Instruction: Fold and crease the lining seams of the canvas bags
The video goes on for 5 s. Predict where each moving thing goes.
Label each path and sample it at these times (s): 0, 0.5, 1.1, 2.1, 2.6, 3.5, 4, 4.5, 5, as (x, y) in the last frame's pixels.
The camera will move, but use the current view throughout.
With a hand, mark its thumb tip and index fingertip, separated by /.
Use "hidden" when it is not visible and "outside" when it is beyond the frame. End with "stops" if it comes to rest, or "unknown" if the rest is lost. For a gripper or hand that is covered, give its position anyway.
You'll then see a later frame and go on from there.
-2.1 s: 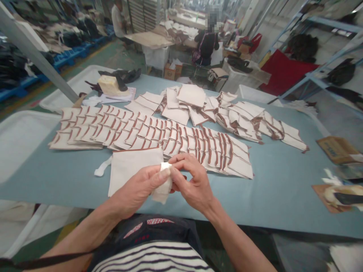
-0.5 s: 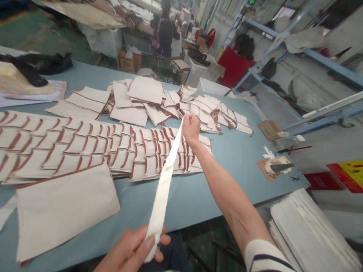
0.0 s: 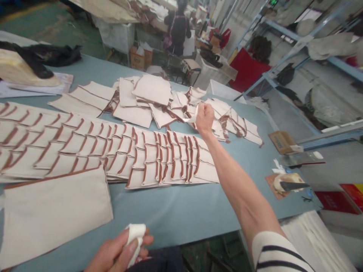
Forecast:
bundle of white strips: hidden hidden (153, 195) (128, 222) (152, 220) (156, 208) (130, 198) (135, 199) (127, 199)
white fabric strip: (192, 117) (178, 153) (178, 156) stops
white fabric strip: hidden hidden hidden hidden (160, 189) (175, 142) (166, 133) (164, 152) (162, 159)
right hand: (202, 103)/(200, 109) (181, 164)/(182, 168) (183, 183)/(182, 179) (139, 211)/(140, 226) (171, 174)/(169, 183) (187, 104)/(185, 110) (172, 126)/(171, 130) (157, 178)/(159, 175) (144, 215)/(143, 206)

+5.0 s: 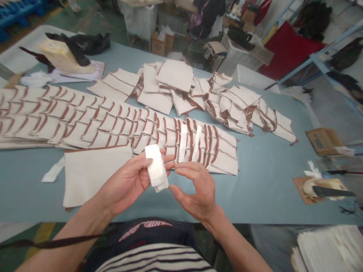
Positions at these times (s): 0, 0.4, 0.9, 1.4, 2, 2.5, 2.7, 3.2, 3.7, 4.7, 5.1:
bundle of white strips: (157, 167) (149, 181) (146, 192) (151, 188) (162, 181) (168, 184) (161, 180) (142, 167) (142, 169) (138, 197) (133, 200)
white fabric strip: hidden hidden hidden (160, 178) (174, 158) (188, 120) (180, 111) (163, 132) (163, 142) stops
left hand: (157, 159)/(165, 153) (151, 175)/(159, 169) (151, 192)/(162, 185) (160, 189)/(165, 189) (171, 177)/(173, 185) (160, 206)/(167, 212) unknown
right hand: (171, 182)/(172, 173) (156, 186)/(151, 190) (159, 188)/(158, 199) (165, 179)/(162, 184) (183, 151)/(180, 163) (201, 91)/(203, 100) (194, 85)/(195, 95) (165, 143)/(166, 147) (164, 160)/(162, 151) (147, 200)/(143, 207) (157, 186)/(154, 192)

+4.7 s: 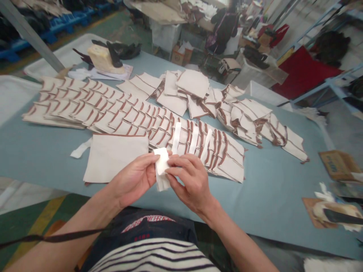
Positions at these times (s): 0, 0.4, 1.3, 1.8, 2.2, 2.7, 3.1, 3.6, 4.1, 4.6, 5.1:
bundle of white strips: (162, 167) (157, 170) (167, 176) (144, 155) (147, 148) (149, 145) (157, 156) (157, 164) (171, 174) (204, 184) (195, 192)
white fabric strip: hidden (170, 166) (187, 114) (189, 95) (165, 127) (165, 130) stops
white fabric strip: hidden hidden hidden hidden hidden hidden hidden hidden (185, 168) (231, 155) (250, 122)
left hand: (164, 158)/(171, 156) (166, 166)/(172, 170) (167, 181)/(170, 200) (149, 151)/(152, 167) (151, 141)/(154, 153) (148, 135)/(153, 139) (155, 147)/(164, 142) (157, 155)/(164, 152) (178, 175)/(179, 183) (211, 188)/(203, 203) (203, 186)/(198, 201)
right hand: (169, 171)/(165, 175) (176, 163)/(173, 168) (197, 86)/(195, 90) (174, 92)/(173, 98) (157, 139)/(159, 143) (168, 148)/(165, 142) (167, 166)/(162, 156) (168, 169)/(162, 173) (191, 166)/(187, 172) (258, 140)/(252, 145) (264, 118)/(261, 122)

